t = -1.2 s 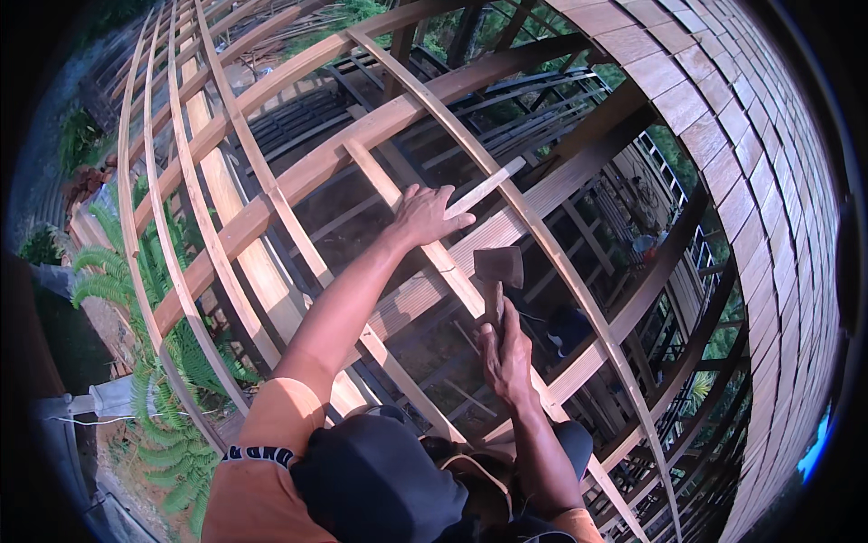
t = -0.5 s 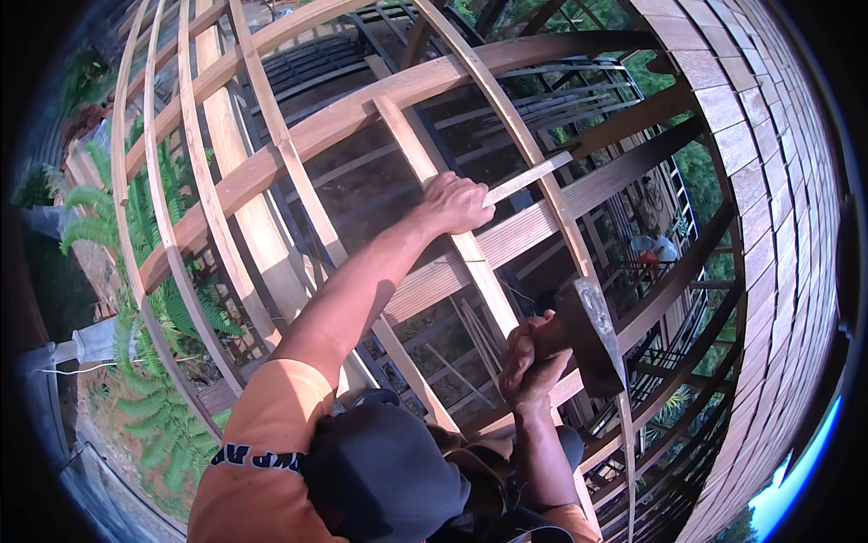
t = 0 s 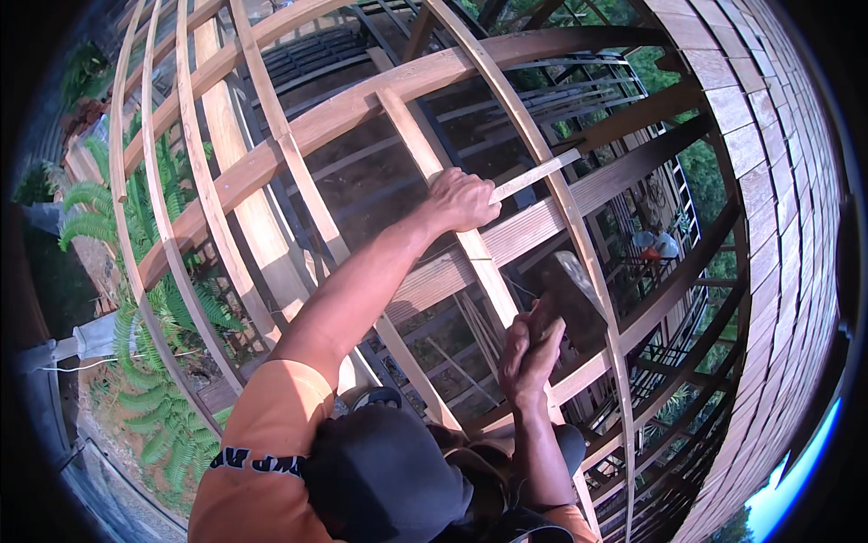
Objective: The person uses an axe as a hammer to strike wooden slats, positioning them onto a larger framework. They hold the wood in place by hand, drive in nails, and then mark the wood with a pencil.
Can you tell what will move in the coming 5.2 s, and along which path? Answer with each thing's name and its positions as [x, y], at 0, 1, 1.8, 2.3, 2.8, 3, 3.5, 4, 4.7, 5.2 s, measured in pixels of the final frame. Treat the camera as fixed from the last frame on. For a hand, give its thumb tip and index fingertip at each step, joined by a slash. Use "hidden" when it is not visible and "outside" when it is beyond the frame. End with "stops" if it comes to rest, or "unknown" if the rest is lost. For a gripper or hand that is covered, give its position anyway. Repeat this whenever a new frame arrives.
small axe with wooden handle: [556, 311] [508, 291] [477, 338] [452, 349] [458, 346] [455, 348] [467, 356] [503, 328] [498, 326] [399, 252]
short wooden spacer stick: [530, 176] [529, 179] [527, 176] [522, 181] [516, 187] stops
left hand: [497, 207]/[479, 200] [493, 210]/[477, 204] [466, 198]/[449, 179] [464, 201]/[448, 172] [440, 158]/[393, 124] [399, 126]/[395, 147] [418, 126]/[418, 151] [425, 130]/[424, 155] [446, 297]/[445, 293] [422, 223]/[412, 234]
right hand: [519, 324]/[537, 305] [496, 317]/[508, 312] [466, 357]/[461, 364] [448, 371]/[442, 369] [446, 367]/[441, 369] [445, 372]/[442, 375] [463, 394]/[472, 385] [491, 350]/[504, 329] [488, 360]/[501, 333] [673, 512]/[672, 492]

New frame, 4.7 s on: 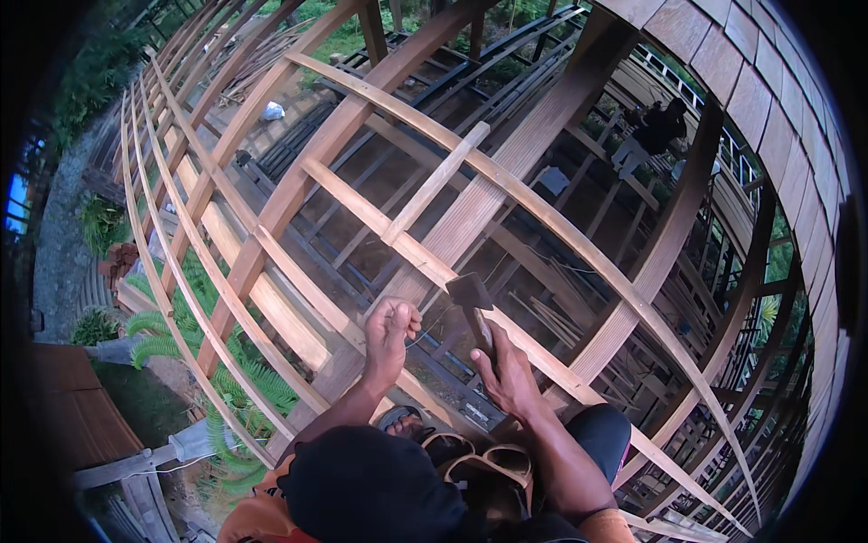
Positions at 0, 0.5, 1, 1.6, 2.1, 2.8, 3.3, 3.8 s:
small axe with wooden handle: [477, 319] [346, 282] [327, 215] [307, 197] [307, 193] [317, 190] [260, 267] [348, 333]
red pencil: hidden hidden hidden [529, 321] [499, 288] [546, 337] hidden hidden
left hand: [401, 307]/[410, 304] [351, 252]/[354, 264] [335, 179]/[336, 196] [337, 168]/[338, 175] [337, 168]/[339, 173] [342, 171]/[340, 180] [264, 230]/[271, 244] [356, 322]/[370, 320]
right hand: [475, 355]/[486, 325] [643, 535]/[636, 502] unknown

